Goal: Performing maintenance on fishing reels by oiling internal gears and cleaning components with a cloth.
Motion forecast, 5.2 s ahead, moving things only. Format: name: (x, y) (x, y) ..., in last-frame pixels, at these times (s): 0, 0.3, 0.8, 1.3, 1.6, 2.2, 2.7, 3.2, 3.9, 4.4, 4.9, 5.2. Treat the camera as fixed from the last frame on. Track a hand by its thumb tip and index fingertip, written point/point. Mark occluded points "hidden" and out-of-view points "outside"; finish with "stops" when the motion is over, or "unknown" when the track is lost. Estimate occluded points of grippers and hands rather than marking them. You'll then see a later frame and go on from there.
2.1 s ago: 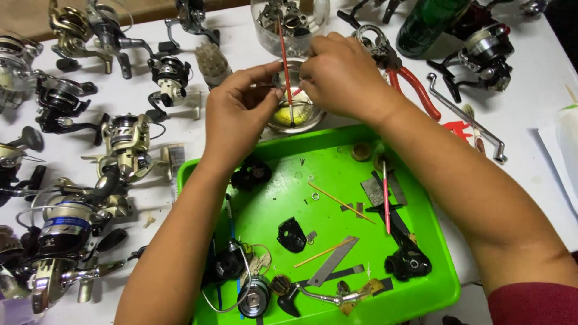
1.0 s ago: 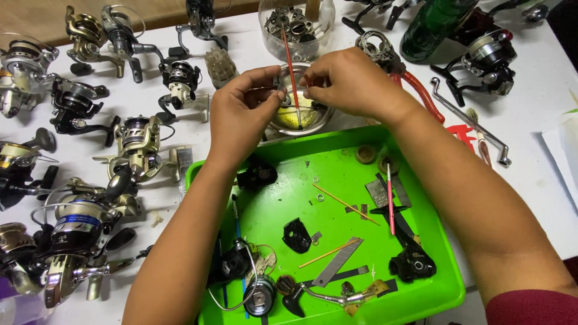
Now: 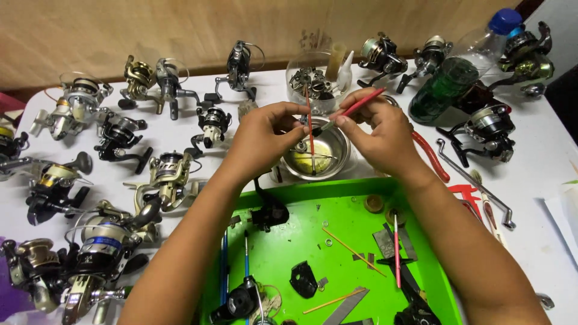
small metal reel part: (303, 122) (305, 134) (304, 142) (305, 143) (310, 136) (310, 137) (309, 139) stops
pink-handled brush with black bristles: (350, 110) (354, 118) (338, 139) (337, 142) (346, 132) (341, 135) (343, 136) (340, 138) (339, 141) (344, 141) (330, 147) (326, 156)
left hand: (304, 133)/(308, 111) (301, 140)/(309, 123) (301, 150)/(308, 131) (303, 151)/(311, 133) (305, 139)/(315, 127) (304, 139)/(309, 131) (303, 142)/(309, 135) (303, 142)/(309, 135) (303, 145)/(310, 136) (300, 145)/(308, 137) (303, 138)/(308, 134) (300, 135)/(306, 130)
right hand: (338, 118)/(342, 107) (341, 122)/(348, 115) (324, 145)/(325, 140) (325, 145)/(328, 141) (331, 134)/(337, 130) (329, 137)/(332, 135) (329, 136)/(332, 132) (326, 139)/(328, 136) (326, 140)/(328, 138) (328, 140)/(331, 138) (321, 150)/(320, 147) (326, 160)/(321, 156)

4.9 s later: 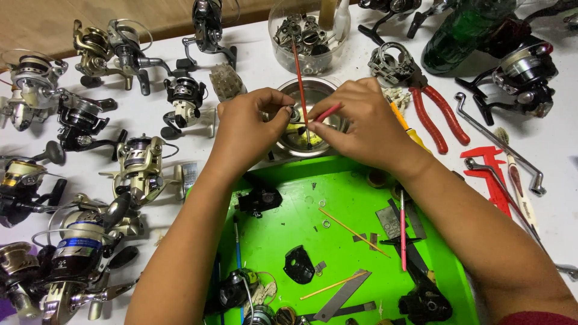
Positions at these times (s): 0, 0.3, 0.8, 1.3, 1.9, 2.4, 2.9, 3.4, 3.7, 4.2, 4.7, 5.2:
pink-handled brush with black bristles: (321, 117) (319, 127) (319, 128) (321, 123) (336, 100) (336, 108) (341, 99) (339, 98) (339, 100) (339, 99) (339, 98) (326, 113)
left hand: (287, 108)/(294, 102) (283, 105)/(291, 98) (291, 108)/(297, 98) (294, 106)/(300, 89) (291, 111)/(297, 82) (293, 115)/(299, 77) (291, 113)/(295, 73) (291, 115)/(295, 75) (290, 114)/(295, 76) (293, 108)/(300, 88) (292, 105)/(300, 98) (296, 107)/(302, 97)
right hand: (309, 123)/(307, 119) (318, 133)/(313, 128) (312, 135)/(308, 131) (314, 132)/(312, 124) (320, 102)/(320, 94) (319, 110)/(321, 107) (327, 99)/(328, 95) (326, 98)/(327, 94) (326, 99)/(328, 97) (325, 100)/(327, 97) (327, 99)/(332, 99) (322, 125)/(320, 118)

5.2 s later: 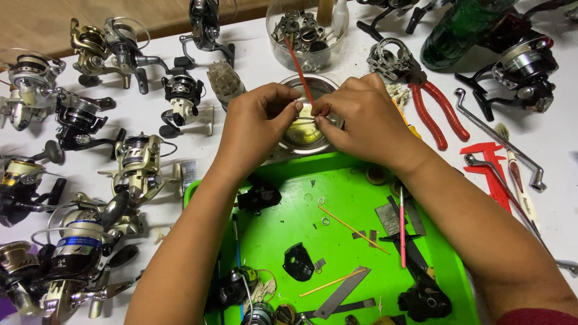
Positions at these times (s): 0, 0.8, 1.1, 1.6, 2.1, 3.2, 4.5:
pink-handled brush with black bristles: (325, 110) (328, 105) (325, 108) (314, 125) (348, 91) (335, 108) (334, 109)
thin red paintbrush: (304, 84) (307, 82) (282, 84) (275, 101) stops
left hand: (295, 104)/(301, 94) (298, 103)/(302, 92) (296, 100)/(301, 84) (289, 101)/(297, 80) (290, 102)/(298, 84) stops
right hand: (321, 121)/(319, 115) (325, 115)/(324, 111) (317, 118)/(316, 109) (312, 132)/(309, 124) (331, 89)/(332, 85) (319, 108)/(318, 104) (318, 110)/(317, 107)

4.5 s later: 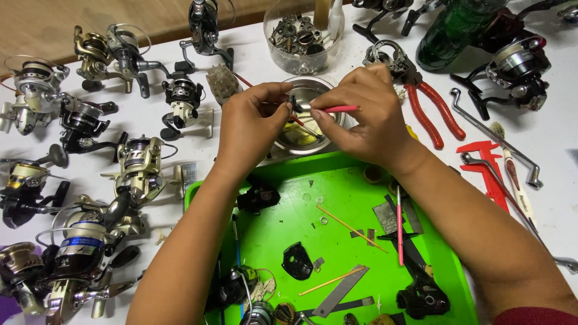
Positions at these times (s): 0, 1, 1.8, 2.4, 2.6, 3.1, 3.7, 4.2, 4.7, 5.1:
pink-handled brush with black bristles: (327, 109) (332, 100) (330, 107) (339, 93) (333, 92) (312, 105) stops
thin wooden stick: (352, 229) (352, 229) (352, 229) (352, 229) (352, 229) (352, 229) (346, 228) (339, 212) (338, 59) (334, 74)
left hand: (287, 107)/(290, 86) (286, 108)/(290, 87) (289, 106)/(294, 93) (287, 106)/(293, 93) (287, 106)/(292, 94) (285, 105)/(293, 92) (288, 104)/(296, 89) (286, 99)/(293, 87) (294, 99)/(298, 85) (297, 102)/(302, 89)
right hand: (312, 111)/(311, 108) (316, 100)/(317, 94) (314, 106)/(317, 101) (329, 92)/(330, 90) (322, 94)/(324, 87) (324, 92)/(331, 57) (343, 213)/(359, 208) (348, 214)/(355, 216) (330, 69)/(336, 45) (321, 82)/(327, 74)

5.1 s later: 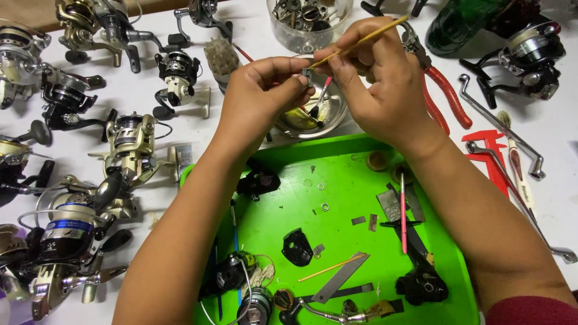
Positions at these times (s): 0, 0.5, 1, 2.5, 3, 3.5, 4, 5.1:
thin wooden stick: (357, 43) (349, 68) (348, 76) (350, 74) (351, 76) (353, 77) (352, 78) (351, 71)
right hand: (336, 55)/(344, 47) (332, 76)/(336, 69) (331, 81)/(334, 75) (330, 83)/(337, 76) (332, 86)/(338, 79) (333, 86)/(337, 81) (330, 87)/(334, 81) (330, 77)/(336, 72)

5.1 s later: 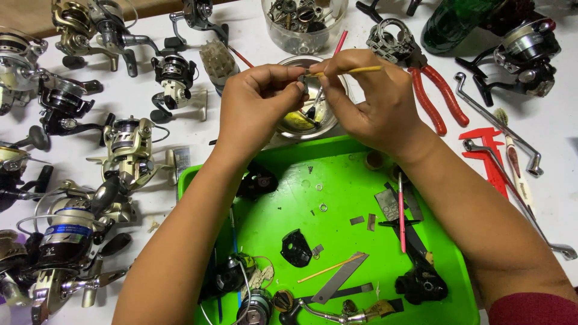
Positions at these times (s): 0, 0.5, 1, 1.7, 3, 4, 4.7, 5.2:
thin wooden stick: (343, 71) (340, 74) (342, 77) (345, 76) (344, 73) (354, 68) stops
right hand: (324, 78)/(330, 72) (321, 80)/(326, 75) (327, 83)/(329, 80) (326, 83)/(332, 80) (324, 81)/(330, 76) (332, 77)/(338, 71) (333, 73)/(341, 68) (329, 77)/(336, 72)

